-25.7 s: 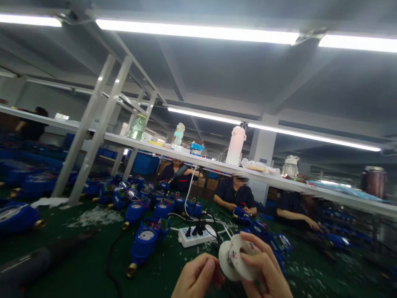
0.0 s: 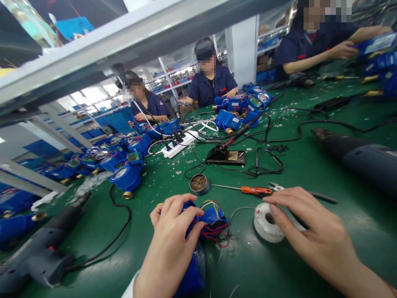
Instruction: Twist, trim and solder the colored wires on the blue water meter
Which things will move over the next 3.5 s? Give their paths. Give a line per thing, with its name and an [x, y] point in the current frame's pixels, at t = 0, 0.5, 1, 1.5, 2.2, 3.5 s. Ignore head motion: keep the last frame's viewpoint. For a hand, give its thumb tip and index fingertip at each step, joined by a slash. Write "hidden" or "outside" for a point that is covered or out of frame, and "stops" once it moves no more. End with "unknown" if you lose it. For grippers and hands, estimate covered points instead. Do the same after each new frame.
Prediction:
round metal flux tin: [199, 184] [199, 184] [227, 178] [223, 232] [215, 236] hidden
left hand: [195, 219]/[204, 218] [193, 221]/[200, 224] [194, 224]/[202, 229] [194, 229]/[202, 234] [193, 231]/[200, 237] unknown
right hand: [275, 207]/[267, 204] [199, 186]/[198, 175] [227, 194]/[219, 166] [231, 241]/[208, 213] [224, 246]/[196, 220] [238, 238]/[234, 231]

